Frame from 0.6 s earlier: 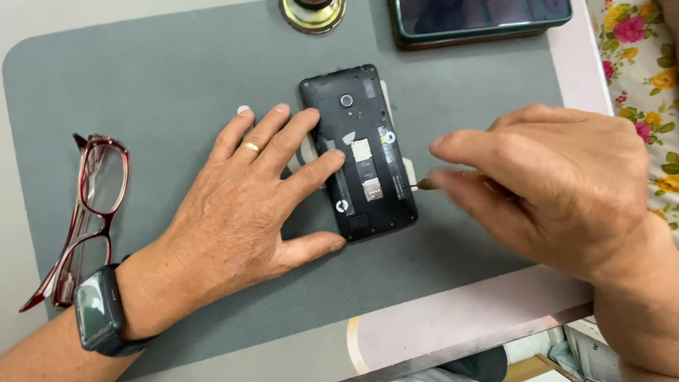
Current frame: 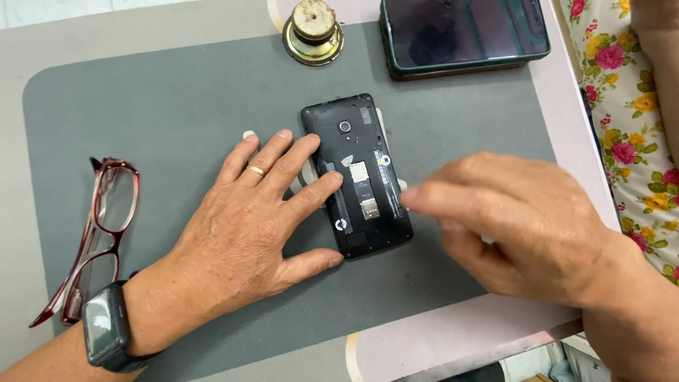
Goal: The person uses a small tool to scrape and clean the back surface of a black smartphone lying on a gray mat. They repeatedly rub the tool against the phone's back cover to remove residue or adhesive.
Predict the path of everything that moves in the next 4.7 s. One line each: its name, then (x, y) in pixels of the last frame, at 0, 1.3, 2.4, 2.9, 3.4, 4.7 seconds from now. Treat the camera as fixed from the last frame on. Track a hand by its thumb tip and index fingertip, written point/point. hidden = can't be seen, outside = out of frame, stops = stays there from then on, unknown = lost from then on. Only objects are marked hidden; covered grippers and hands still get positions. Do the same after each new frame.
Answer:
left hand: (336, 258)/(334, 179) (336, 259)/(335, 178) (334, 257)/(334, 178) (335, 263)/(340, 174) (356, 276)/(353, 202) (366, 263)/(340, 174)
right hand: (454, 203)/(412, 193) (447, 212)/(402, 211) (439, 180)/(424, 174) (449, 226)/(401, 231) (412, 201)/(418, 189) (459, 205)/(402, 214)

